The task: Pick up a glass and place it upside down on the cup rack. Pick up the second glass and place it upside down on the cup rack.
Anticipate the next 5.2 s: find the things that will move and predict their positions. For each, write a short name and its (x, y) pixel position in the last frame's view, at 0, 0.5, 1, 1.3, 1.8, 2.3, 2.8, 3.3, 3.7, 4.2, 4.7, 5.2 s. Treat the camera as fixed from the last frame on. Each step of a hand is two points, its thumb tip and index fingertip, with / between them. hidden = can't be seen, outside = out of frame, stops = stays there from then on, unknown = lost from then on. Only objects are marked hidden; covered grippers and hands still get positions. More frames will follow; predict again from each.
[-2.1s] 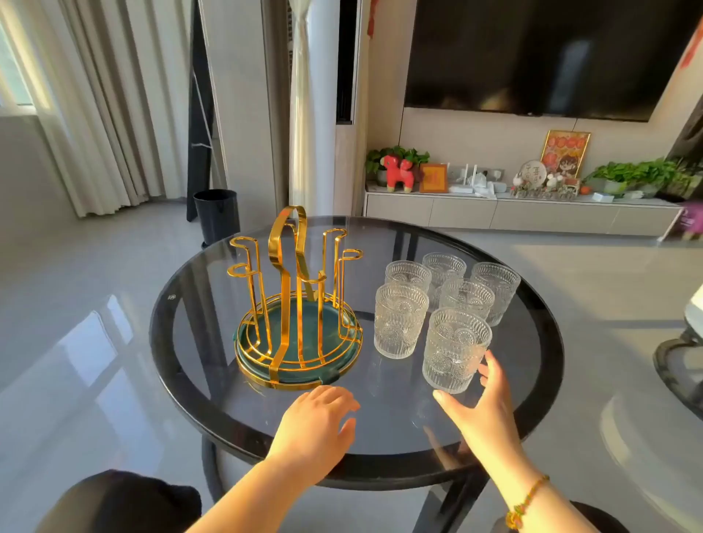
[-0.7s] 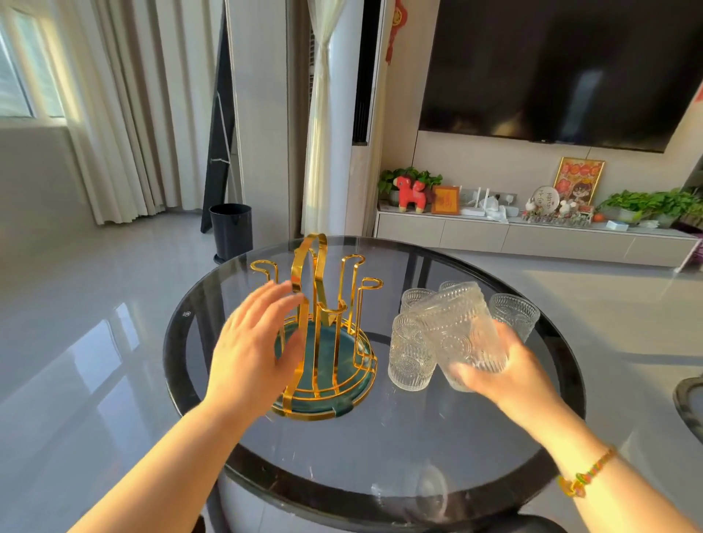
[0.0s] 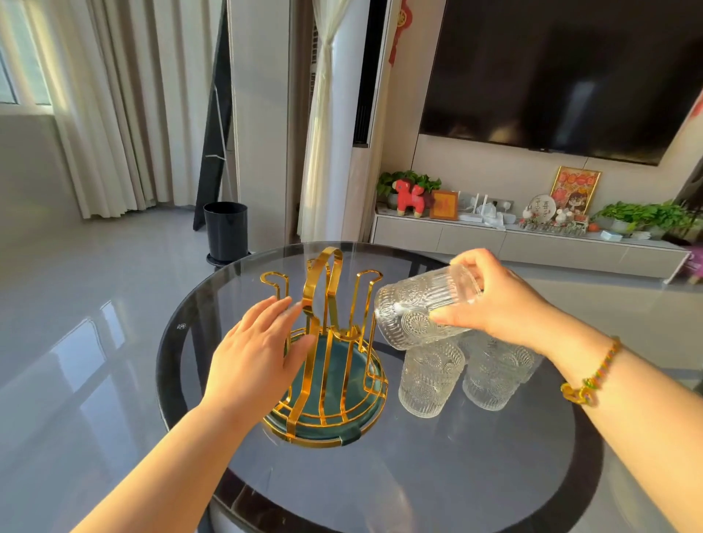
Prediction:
clear embossed glass: (426, 307) (384, 312) (379, 330) (379, 332) (389, 335) stops
clear embossed glass: (494, 374) (494, 374) (494, 374) (494, 374) (494, 374) (494, 374) (497, 365) (498, 370) (508, 366) (489, 320) (412, 313) (354, 336)
left hand: (314, 333)/(301, 295) (312, 336)/(298, 308) (313, 331)/(298, 299) (312, 329)/(298, 292) (302, 356)/(304, 332) (387, 451)/(398, 430) (400, 447)/(404, 417) (401, 446)/(404, 418) (390, 444)/(399, 419) (313, 364)/(324, 343) (269, 326)/(276, 301) (269, 329)/(277, 305)
right hand: (424, 314)/(444, 264) (374, 319)/(374, 262) (364, 331)/(361, 277) (361, 330)/(362, 277) (386, 329)/(394, 277) (501, 392)/(547, 370) (461, 385)/(516, 363) (469, 389)/(508, 369) (481, 390)/(515, 359) (480, 352)/(508, 312) (419, 326)/(436, 261) (339, 337)/(347, 268)

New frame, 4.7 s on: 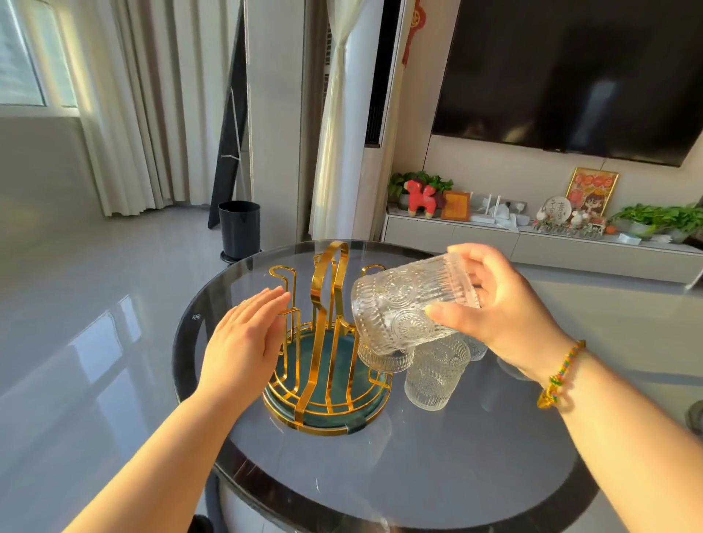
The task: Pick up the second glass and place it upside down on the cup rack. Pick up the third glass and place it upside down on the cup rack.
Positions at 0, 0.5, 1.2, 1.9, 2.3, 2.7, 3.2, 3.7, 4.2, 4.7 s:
clear embossed glass: (415, 303) (359, 327) (344, 355) stops
clear embossed glass: (435, 374) (435, 374) (435, 374) (435, 374) (438, 368) (437, 365) (479, 343) (452, 244) (399, 239) (373, 271)
left hand: (278, 315)/(285, 293) (278, 318)/(286, 296) (292, 321)/(290, 291) (363, 299)/(339, 250) (364, 296)/(342, 244) (364, 293)/(342, 242) (356, 305)/(346, 242) (340, 266)/(338, 231) (346, 272)/(338, 233) (342, 270)/(337, 228)
right hand: (421, 315)/(439, 253) (344, 325)/(354, 261) (317, 343)/(328, 290) (436, 373)/(472, 337) (412, 396)/(455, 356) (411, 393)/(443, 368) (453, 374)/(482, 342) (450, 259)/(464, 245) (391, 231)/(416, 195) (359, 271)/(377, 239)

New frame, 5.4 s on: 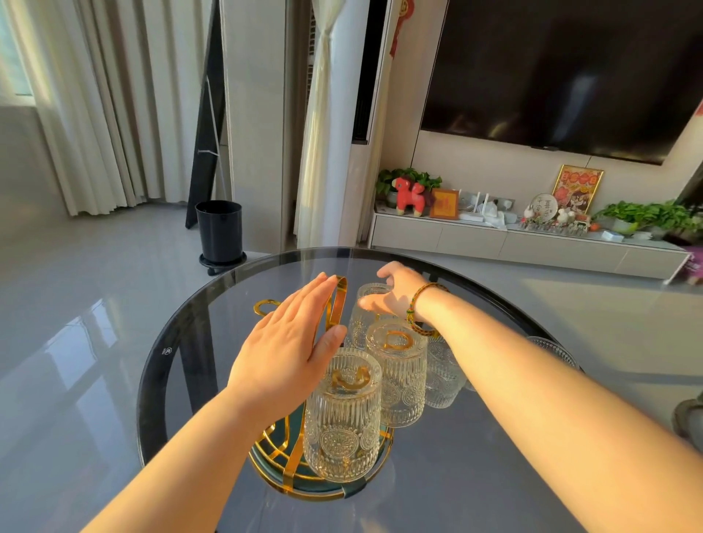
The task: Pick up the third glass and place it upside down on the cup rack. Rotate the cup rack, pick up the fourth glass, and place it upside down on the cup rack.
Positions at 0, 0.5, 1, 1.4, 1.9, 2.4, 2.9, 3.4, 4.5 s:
gold cup rack with green tray: (314, 407) (314, 407) (314, 407) (314, 407) (314, 407) (314, 407) (314, 407) (316, 395) (313, 391)
clear embossed glass: (398, 370) (398, 370) (398, 370) (398, 370) (398, 370) (398, 370) (398, 370) (398, 370) (338, 321)
clear embossed glass: (343, 414) (343, 414) (343, 414) (343, 414) (343, 414) (343, 414) (343, 414) (343, 414) (384, 349)
clear embossed glass: (373, 312) (383, 307) (383, 307) (383, 307) (383, 307) (383, 307) (383, 307) (383, 307) (289, 328)
clear embossed glass: (443, 376) (443, 376) (443, 376) (443, 376) (447, 365) (482, 381) (504, 369) (501, 361) (505, 343)
left hand: (343, 326)/(334, 268) (353, 366)/(348, 301) (451, 504)/(461, 477) (437, 497)/(431, 449) (439, 496)/(433, 447) (436, 501)/(435, 457) (420, 451)/(436, 432) (311, 296)/(360, 289) (380, 315)/(359, 289)
right hand: (354, 301)/(374, 273) (436, 314)/(446, 296) (458, 424)/(476, 391) (435, 408)/(461, 371) (417, 384)/(450, 359) (454, 402)/(483, 373) (481, 393)/(508, 354) (483, 390)/(505, 341) (502, 365)/(529, 331)

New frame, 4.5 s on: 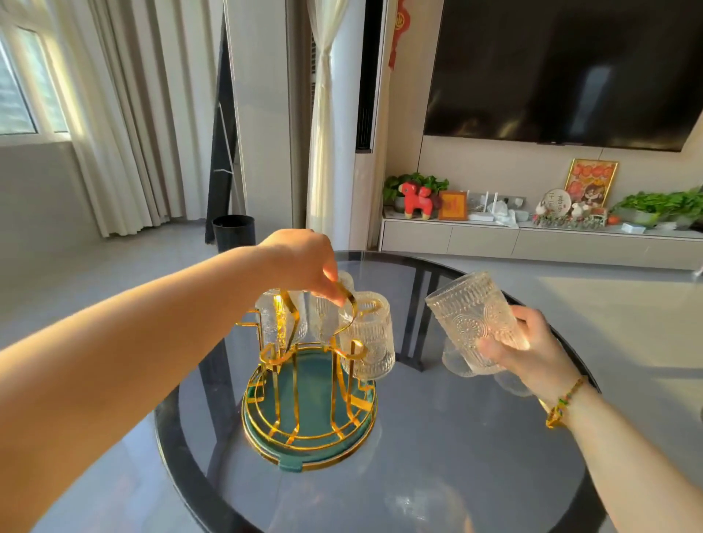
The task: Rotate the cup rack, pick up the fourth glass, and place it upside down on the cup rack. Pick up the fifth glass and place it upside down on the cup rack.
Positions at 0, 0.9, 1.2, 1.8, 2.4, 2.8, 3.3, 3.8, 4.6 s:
clear embossed glass: (328, 313) (305, 326) (316, 323) stops
clear embossed glass: (368, 335) (347, 321) (352, 306) stops
clear embossed glass: (281, 319) (253, 333) (260, 324) stops
clear embossed glass: (476, 323) (403, 320) (377, 337) (364, 364) (393, 339) stops
clear embossed glass: (461, 354) (461, 354) (461, 354) (461, 354) (461, 354) (461, 354) (468, 338) (465, 335) (469, 301)
left hand: (352, 299)/(337, 279) (326, 290)/(333, 253) (326, 282)/(336, 259) (323, 277)/(335, 261) (333, 264)/(340, 252) (340, 259)/(346, 249) (343, 261)/(348, 247) (343, 259)/(348, 245) (349, 265)/(351, 250)
right hand: (467, 341)/(492, 309) (393, 321)/(420, 268) (358, 341)/(372, 283) (340, 361)/(358, 299) (370, 350)/(390, 304) (438, 378)/(470, 354) (442, 359)/(476, 349) (440, 352)/(470, 344) (460, 323)/(489, 287)

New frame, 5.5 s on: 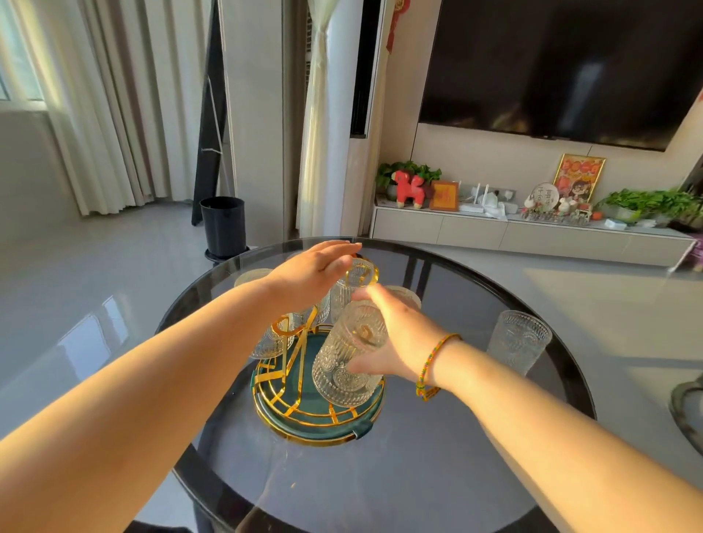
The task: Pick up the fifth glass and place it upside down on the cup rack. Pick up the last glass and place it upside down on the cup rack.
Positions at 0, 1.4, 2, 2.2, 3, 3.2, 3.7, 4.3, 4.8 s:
gold cup rack with green tray: (315, 360) (315, 360) (315, 360) (324, 362) (363, 362) (366, 363) (322, 363) stops
clear embossed glass: (354, 285) (354, 285) (354, 285) (354, 285) (374, 311) (378, 312) (351, 319) hidden hidden
clear embossed glass: (261, 316) (261, 316) (261, 316) (261, 316) (318, 357) (314, 352) (272, 348) stops
clear embossed glass: (402, 306) (402, 306) (402, 306) (402, 306) (417, 294) (416, 293) (372, 280) stops
clear embossed glass: (351, 354) (348, 368) (348, 368) (348, 368) (418, 352) (419, 352) (389, 378) stops
clear embossed glass: (517, 343) (517, 343) (517, 342) (516, 342) (526, 327) (532, 322) (435, 321) (339, 346) (322, 356)
left hand: (354, 255)/(364, 243) (354, 246)/(366, 229) (362, 249)/(370, 240) (367, 246)/(373, 238) (384, 251)/(400, 241) (386, 259)/(402, 249) (362, 258)/(377, 251) (345, 256)/(359, 248) (341, 248)/(353, 240)
right hand: (339, 365)/(344, 291) (489, 370)/(532, 349) (482, 357)/(537, 348) (483, 359)/(523, 354) (518, 348)/(530, 318) (528, 341)/(556, 307) (423, 331)/(445, 257) (320, 352)/(332, 270) (302, 354)/(312, 295)

